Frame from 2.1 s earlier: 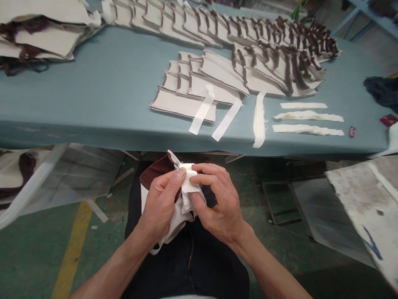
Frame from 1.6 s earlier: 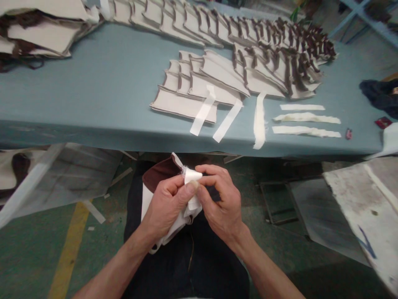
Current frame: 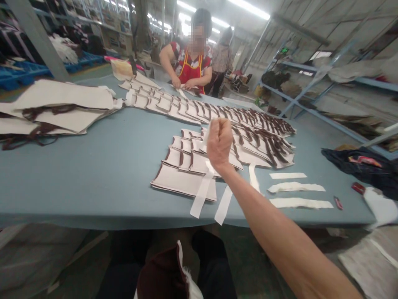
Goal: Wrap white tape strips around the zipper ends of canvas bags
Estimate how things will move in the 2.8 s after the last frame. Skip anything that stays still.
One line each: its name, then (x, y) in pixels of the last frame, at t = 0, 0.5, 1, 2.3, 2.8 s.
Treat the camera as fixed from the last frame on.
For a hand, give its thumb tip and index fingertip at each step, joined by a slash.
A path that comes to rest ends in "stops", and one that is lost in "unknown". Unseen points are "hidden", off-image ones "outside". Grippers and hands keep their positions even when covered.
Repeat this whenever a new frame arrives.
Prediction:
white tape strip: (208, 137) (172, 175) stops
right hand: (217, 119)/(213, 127) (169, 192)/(169, 196) outside outside outside

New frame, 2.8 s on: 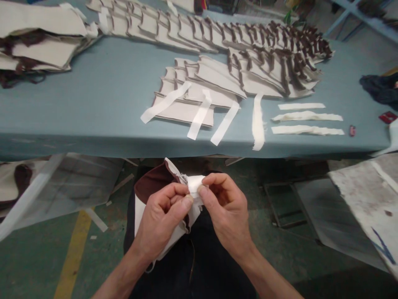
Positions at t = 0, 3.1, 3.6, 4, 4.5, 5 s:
cream canvas bag with brown lining: (160, 198) hidden hidden hidden (140, 201) (166, 209)
white tape strip: (195, 185) (146, 42) (113, 102) (114, 111) stops
white tape strip: hidden hidden hidden hidden (166, 184) (189, 192)
right hand: (199, 187)/(200, 186) (145, 2)/(143, 14) (90, 107)/(101, 111) (80, 106)/(87, 106) (175, 189)/(170, 187) (194, 201)/(189, 200)

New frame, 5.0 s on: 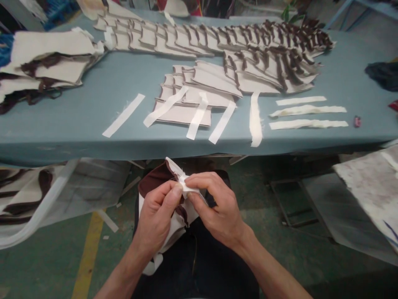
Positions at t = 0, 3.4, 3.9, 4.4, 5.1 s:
cream canvas bag with brown lining: (165, 199) hidden hidden (146, 196) (161, 201)
white tape strip: (185, 184) (187, 99) (174, 121) (175, 127) (175, 127)
white tape strip: hidden hidden hidden (174, 197) (183, 189)
right hand: (190, 191)/(185, 190) (185, 71)/(187, 80) (154, 126)/(155, 129) (171, 109)/(163, 117) (186, 195)/(177, 193)

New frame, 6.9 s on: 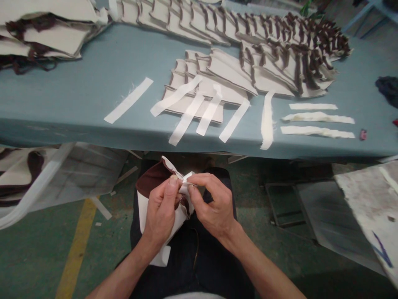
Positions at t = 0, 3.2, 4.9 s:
cream canvas bag with brown lining: (162, 195) (175, 189) hidden
white tape strip: (187, 180) (252, 128) (252, 128)
frayed white tape strip: hidden (198, 193) (223, 177)
left hand: (177, 178)/(184, 195) (195, 193)/(191, 205) unknown
right hand: (193, 185)/(187, 188) (271, 134)/(257, 142) (224, 173)/(196, 183)

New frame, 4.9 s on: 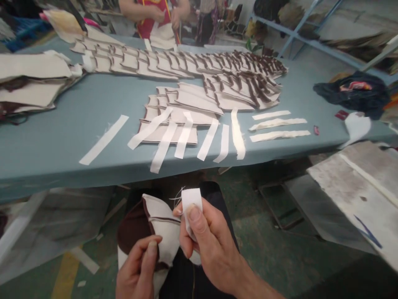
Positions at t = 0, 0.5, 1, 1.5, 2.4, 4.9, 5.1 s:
cream canvas bag with brown lining: hidden (149, 230) (152, 253) (156, 257) (128, 280) (152, 285) outside
frayed white tape strip: (192, 206) (175, 235) (169, 241) (175, 228) (150, 242) (164, 226) (164, 218)
right hand: (189, 203)/(170, 217) (171, 233)/(180, 261) (166, 241)/(178, 258) (174, 223)/(183, 235) (149, 237)/(153, 250) (163, 234)/(171, 235) (163, 224)/(178, 228)

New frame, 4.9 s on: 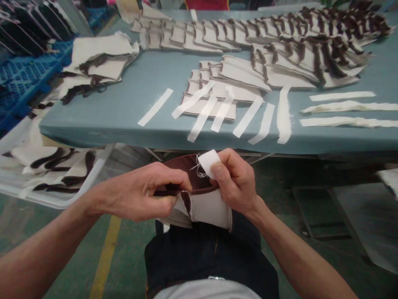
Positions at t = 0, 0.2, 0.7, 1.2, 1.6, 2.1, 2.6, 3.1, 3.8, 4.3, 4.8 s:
cream canvas bag with brown lining: (198, 198) (200, 202) (203, 191) (205, 192) (208, 183) (214, 186) (218, 210) (210, 202) (220, 206) (230, 190) (219, 202)
frayed white tape strip: (210, 162) (214, 152) (216, 148) (206, 202) (210, 205) (231, 213) (215, 200) (216, 224) (248, 206) (236, 152) (220, 151)
left hand: (173, 199)/(183, 202) (185, 189)/(198, 191) (195, 176)/(191, 182) (200, 179)/(200, 185) (206, 182)/(210, 188) (216, 188)/(215, 205) (208, 189)/(219, 178) (215, 182)/(195, 208) (245, 205)/(203, 211) (215, 184)/(206, 200) (221, 182)/(210, 199)
right hand: (212, 162)/(212, 174) (218, 147)/(220, 167) (220, 144)/(226, 164) (207, 202)/(220, 207) (209, 209)/(220, 212) (231, 226)/(244, 225) (210, 204)/(234, 213) (217, 228)/(241, 236) (264, 218)/(253, 220) (241, 153)/(245, 173) (219, 148)/(225, 167)

